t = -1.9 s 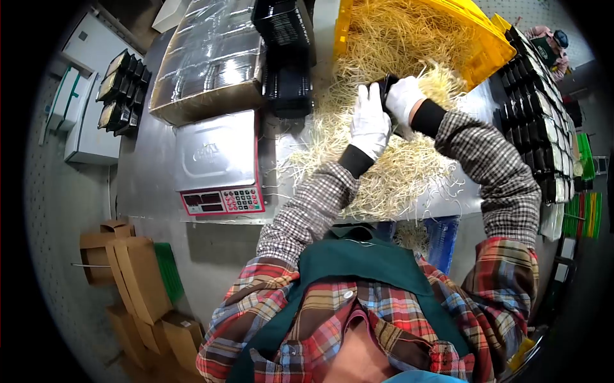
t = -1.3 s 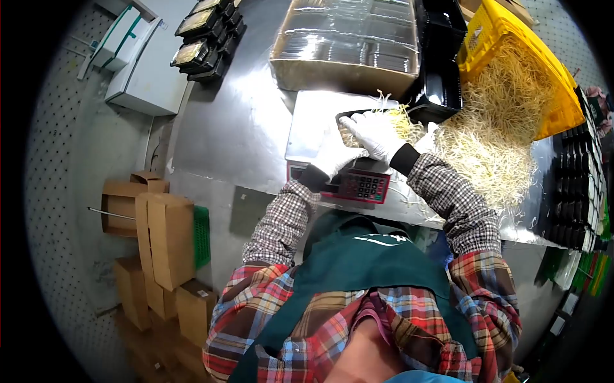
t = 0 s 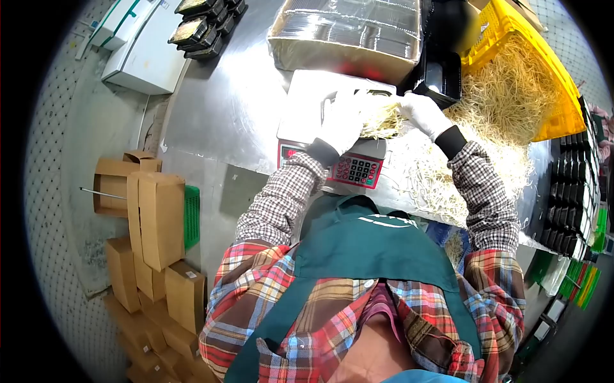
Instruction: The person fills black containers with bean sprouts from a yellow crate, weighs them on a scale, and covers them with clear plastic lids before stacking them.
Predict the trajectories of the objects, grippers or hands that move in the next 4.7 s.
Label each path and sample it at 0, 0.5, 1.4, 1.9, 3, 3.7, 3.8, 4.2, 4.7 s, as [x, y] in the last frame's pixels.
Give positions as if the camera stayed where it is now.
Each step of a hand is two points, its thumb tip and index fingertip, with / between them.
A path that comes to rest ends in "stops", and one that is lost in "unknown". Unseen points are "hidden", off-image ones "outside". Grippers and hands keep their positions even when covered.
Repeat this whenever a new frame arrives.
small tuft of bean sprouts: [397, 105] [442, 79] [440, 79] [436, 81] [442, 78] stops
left hand: [364, 115]/[365, 96] [340, 106]/[346, 88] [374, 128]/[372, 97] [374, 129]/[370, 95] [374, 125]/[376, 94] [373, 130]/[373, 102] [371, 129]/[369, 104] [358, 129]/[367, 93] [351, 109]/[349, 97]
right hand: [401, 112]/[398, 105] [453, 83]/[452, 61] [443, 94]/[445, 69] [453, 81]/[449, 72] [394, 94]/[388, 86] [373, 121]/[368, 102] [377, 123]/[367, 98] [397, 117]/[382, 82] [359, 108]/[358, 95]

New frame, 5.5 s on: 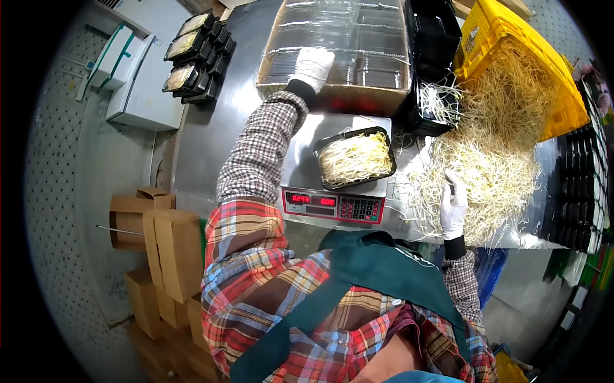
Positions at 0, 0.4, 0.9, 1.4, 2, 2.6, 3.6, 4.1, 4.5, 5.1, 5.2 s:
black plastic container: [355, 158] [355, 158] [355, 158] [355, 158] [355, 158] [355, 158] [356, 162] [348, 168] [334, 197] [234, 174] [224, 164]
clear plastic lid: hidden hidden hidden [358, 21] [349, 15] [354, 161] [357, 162] [351, 169] [334, 198] [232, 174] [222, 164]
left hand: [326, 59]/[326, 60] [330, 52]/[309, 46] [360, 68]/[352, 47] [381, 52]/[383, 40] outside [318, 153]/[313, 143] [322, 163]/[323, 163] [318, 186]/[313, 176] [299, 193]/[296, 180] [216, 194]/[216, 192] [208, 184]/[208, 183]
right hand: [447, 184]/[448, 173] [435, 185]/[436, 171] [436, 191]/[438, 177] [439, 196]/[441, 183] [457, 193]/[462, 178] [383, 131]/[380, 124] [388, 151]/[392, 141] [380, 191]/[382, 184] [371, 180]/[363, 158] [335, 152]/[332, 142] [339, 136]/[336, 128]

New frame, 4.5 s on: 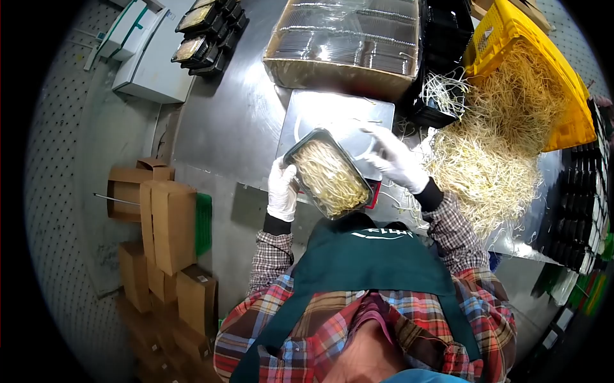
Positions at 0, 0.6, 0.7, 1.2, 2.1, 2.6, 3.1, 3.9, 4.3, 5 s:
black plastic container: [328, 174] [234, 145] [226, 135] [207, 96] [204, 91] stops
clear plastic lid: [328, 173] [232, 145] [224, 135] [206, 95] [199, 89] stops
large bunch of bean sprouts: hidden hidden hidden hidden hidden hidden [521, 175] [531, 160] [479, 168] [474, 161]
left hand: [293, 165]/[292, 153] [213, 164]/[213, 162] [207, 154]/[206, 153] [208, 97]/[204, 105] [443, 197]/[459, 162] [510, 168]/[528, 144] [515, 183]/[521, 160] [530, 167]/[530, 146] [464, 172]/[470, 157] [465, 184]/[465, 141]
right hand: [367, 160]/[361, 136] [334, 130]/[332, 119] [341, 115]/[338, 107] [435, 206]/[437, 195] [495, 202]/[516, 181] [518, 174]/[534, 152] [521, 189]/[534, 163] [533, 176]/[529, 151] [489, 188]/[483, 153] [481, 185]/[478, 145]

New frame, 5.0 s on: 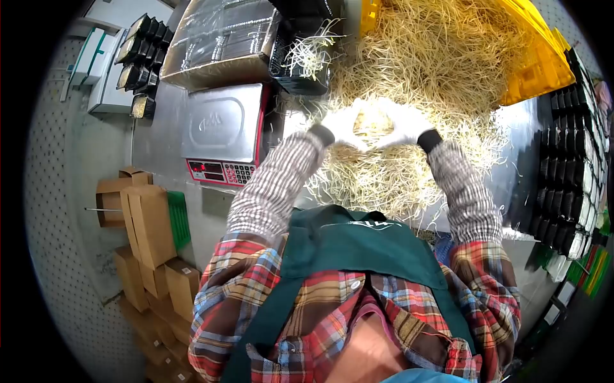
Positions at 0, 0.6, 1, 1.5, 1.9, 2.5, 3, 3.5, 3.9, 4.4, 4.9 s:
large bunch of bean sprouts: [373, 123] [356, 120] [357, 168] [362, 142] [387, 118] [336, 133] [353, 132] [367, 108] [337, 133] [321, 129] [337, 112]
left hand: [361, 153]/[360, 101] [345, 143]/[341, 98] [340, 187]/[343, 151] [338, 151]/[340, 123] [320, 130]/[325, 116] [325, 157]/[316, 112] [329, 131]/[333, 123] [316, 152]/[320, 123] [324, 155]/[332, 157] [302, 162]/[306, 168] [285, 27]/[278, 20]
right hand: [381, 151]/[379, 104] [367, 135]/[370, 91] [380, 185]/[366, 149] [393, 144]/[377, 120] [410, 126]/[405, 105] [351, 148]/[346, 102] [384, 132]/[374, 114] [387, 120]/[385, 92] [329, 125]/[345, 80] [333, 150]/[335, 101] [346, 129]/[358, 88]

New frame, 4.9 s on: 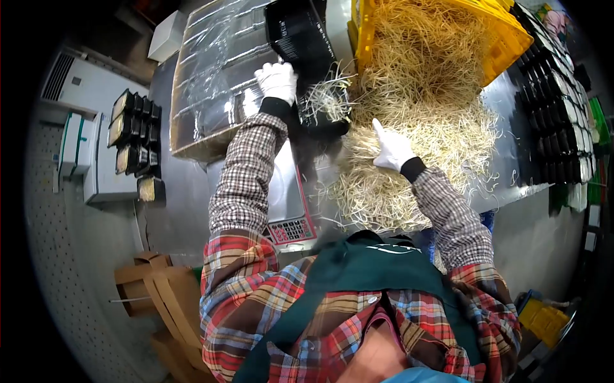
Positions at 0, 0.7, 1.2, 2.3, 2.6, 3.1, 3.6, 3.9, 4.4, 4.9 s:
black plastic container: [323, 101] [311, 85] [341, 127] [260, 194] [264, 191] [266, 189] [263, 194] stops
small tuft of bean sprouts: [327, 97] [316, 84] [340, 124] hidden hidden hidden hidden hidden hidden hidden
large bunch of bean sprouts: [366, 146] [376, 144] [450, 112] [273, 179] [276, 183] [280, 181] [275, 183] stops
small tuft of bean sprouts: hidden hidden hidden hidden hidden [301, 156] [319, 60] [312, 95] [311, 105] [311, 105]
left hand: [295, 77]/[286, 72] [271, 78]/[277, 66] [309, 156]/[295, 128] [264, 202]/[238, 180] [277, 204]/[248, 172] [280, 203]/[254, 171] [235, 207]/[227, 185] [245, 228]/[223, 195] [273, 201]/[255, 174] [252, 219]/[234, 184]
right hand: [379, 159]/[378, 119] [395, 157]/[388, 124] [476, 141]/[446, 103] [256, 208]/[241, 185] [288, 195]/[254, 161] [309, 147]/[307, 144] [332, 70]/[330, 63] [317, 96]/[308, 74] [290, 172]/[284, 166] [256, 171]/[249, 167]

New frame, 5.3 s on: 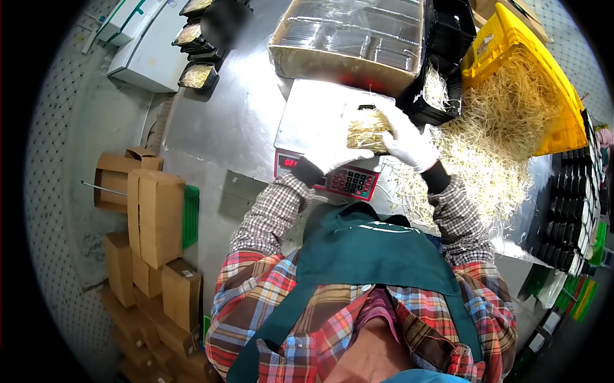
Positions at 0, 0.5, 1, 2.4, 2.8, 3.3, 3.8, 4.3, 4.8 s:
left hand: [369, 154]/[353, 108] [366, 151]/[369, 110] [338, 147]/[346, 103] [324, 108]/[322, 99] [351, 119]/[352, 109] [333, 107]/[332, 97] [363, 127]/[366, 113] [368, 128]/[371, 109] [299, 133]/[294, 107]
right hand: [386, 131]/[380, 104] [381, 139]/[372, 109] [419, 146]/[425, 111] [446, 127]/[436, 119] [372, 132]/[366, 105] [433, 140]/[435, 110] [365, 142]/[368, 105] [429, 136]/[425, 127] [346, 116]/[355, 93]

